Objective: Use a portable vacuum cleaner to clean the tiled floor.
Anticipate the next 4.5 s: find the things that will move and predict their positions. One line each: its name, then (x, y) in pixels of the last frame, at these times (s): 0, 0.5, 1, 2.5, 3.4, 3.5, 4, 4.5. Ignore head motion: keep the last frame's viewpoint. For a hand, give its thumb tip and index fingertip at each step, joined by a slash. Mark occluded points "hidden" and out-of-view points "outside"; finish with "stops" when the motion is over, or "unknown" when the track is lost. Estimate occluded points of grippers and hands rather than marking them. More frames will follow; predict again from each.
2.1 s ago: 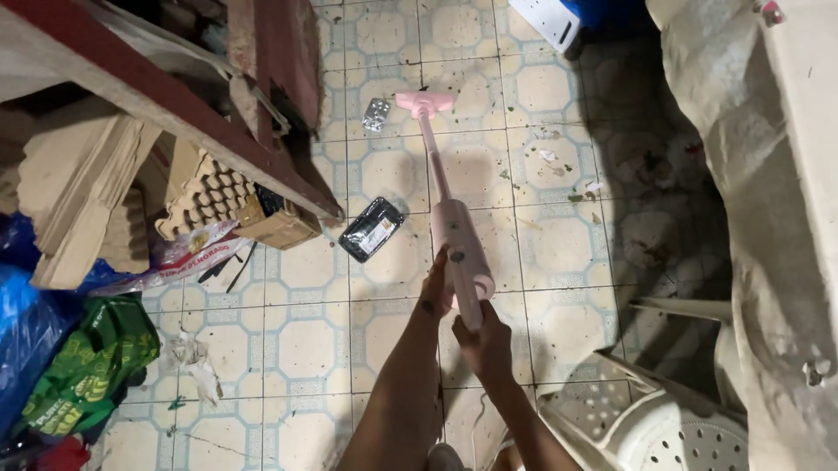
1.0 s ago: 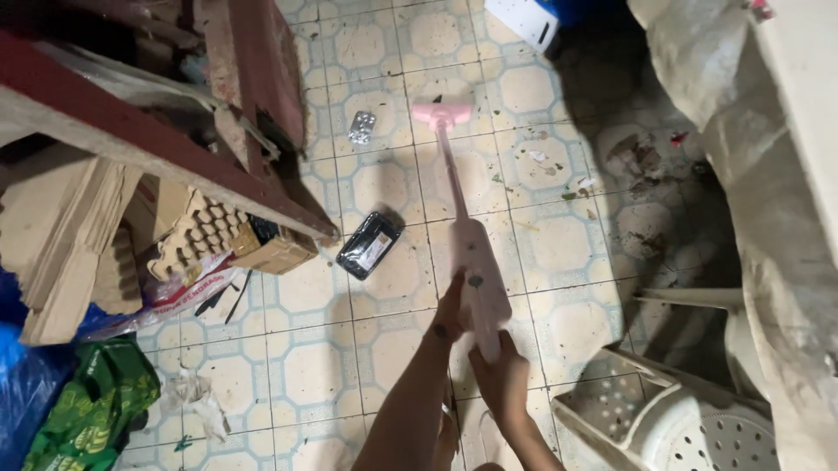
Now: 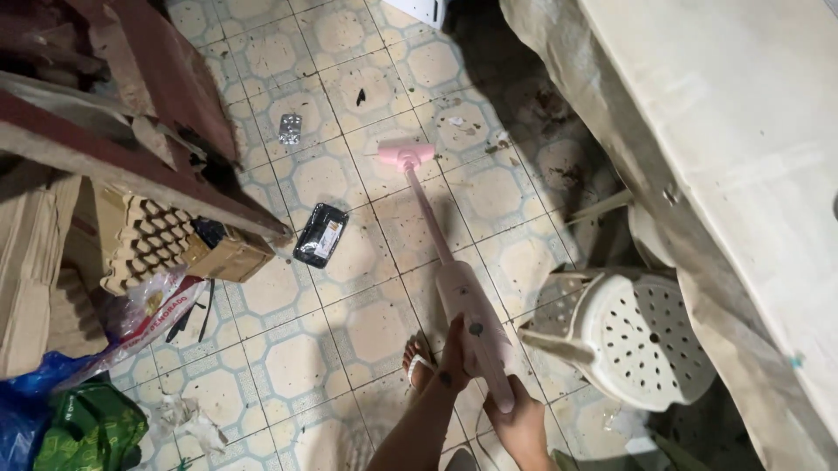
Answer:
pink stick vacuum cleaner: (454, 276) (462, 339) (465, 348) (388, 274) (403, 208) (407, 209) (439, 248) (442, 303)
left hand: (459, 315)/(483, 318) (458, 376)/(482, 376) (455, 383)/(475, 386) (372, 303)/(386, 312) (389, 234)/(401, 245) (393, 235)/(402, 244) (423, 272)/(429, 290) (425, 332)/(432, 348)
right hand: (492, 394)/(500, 387) outside outside (346, 387)/(360, 379) (364, 291)/(378, 289) (367, 291)/(381, 289) (389, 337)/(402, 336) (387, 425)/(399, 423)

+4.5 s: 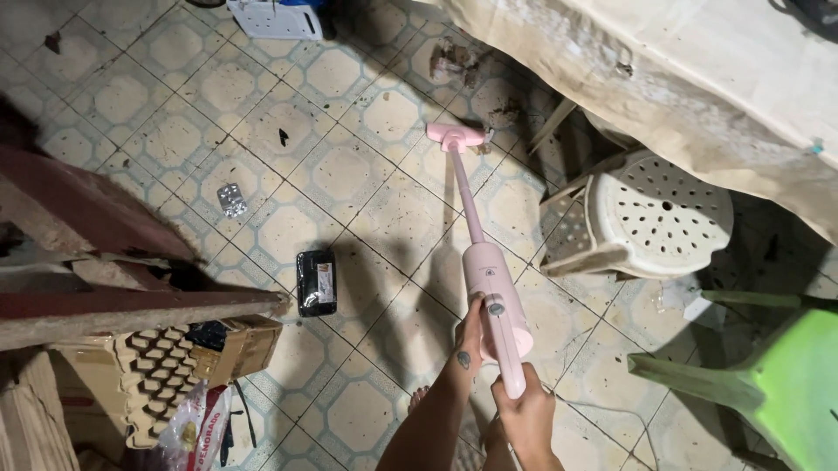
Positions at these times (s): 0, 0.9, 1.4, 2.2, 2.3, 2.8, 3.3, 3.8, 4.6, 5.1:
pink stick vacuum cleaner: (482, 259) (457, 308) (394, 257) (334, 170) (335, 163) (326, 137) (322, 135) (342, 146) (407, 227) (417, 234)
left hand: (478, 294)/(489, 306) (455, 345)/(470, 345) (398, 289)/(408, 283) (351, 209)/(373, 208) (350, 198)/(372, 203) (347, 174)/(368, 174) (344, 172)/(364, 172) (361, 184)/(379, 192) (420, 251)/(416, 290) (427, 259)/(423, 292)
right hand: (500, 383)/(508, 376) (490, 451)/(497, 432) (424, 365)/(432, 350) (359, 238)/(369, 227) (361, 227)/(370, 217) (360, 192)/(366, 182) (361, 186)/(368, 178) (373, 208)/(380, 202) (441, 320)/(450, 312) (441, 329)/(452, 320)

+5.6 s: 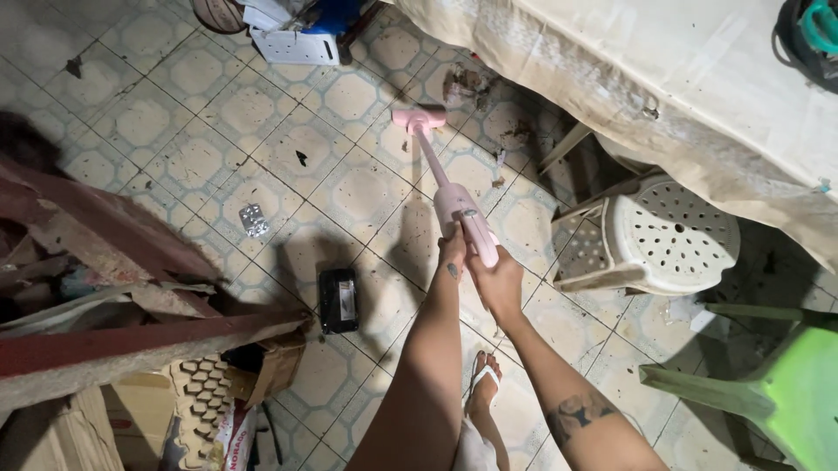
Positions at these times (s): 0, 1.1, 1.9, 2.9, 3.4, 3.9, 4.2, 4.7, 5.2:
pink stick vacuum cleaner: (450, 196) (549, 290) (588, 419) outside (596, 424) outside (603, 461) (591, 402) (593, 396)
left hand: (457, 220)/(446, 239) (582, 315)/(531, 327) outside/(603, 466) outside outside/(571, 447) outside outside (615, 460)/(574, 438) (614, 440)/(565, 429)
right hand: (476, 256)/(481, 251) (594, 388)/(594, 382) outside outside outside outside outside outside outside

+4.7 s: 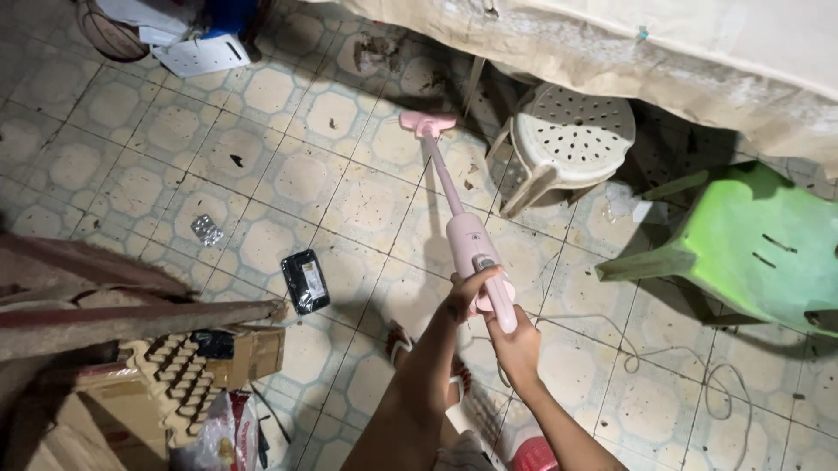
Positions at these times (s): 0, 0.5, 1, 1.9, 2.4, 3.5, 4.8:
pink stick vacuum cleaner: (465, 228) (469, 225) (478, 249) (409, 200) (331, 182) (394, 235) (512, 305)
left hand: (497, 268)/(477, 274) (496, 255)/(473, 273) (504, 290)/(489, 298) (429, 225)/(429, 232) (350, 200)/(364, 218) (427, 262)/(433, 271) (539, 345)/(528, 351)
right hand: (489, 312)/(496, 315) (495, 307)/(501, 306) (501, 336)/(509, 334) (429, 270)/(434, 264) (355, 237)/(362, 237) (448, 308)/(451, 299) (551, 413)/(557, 407)

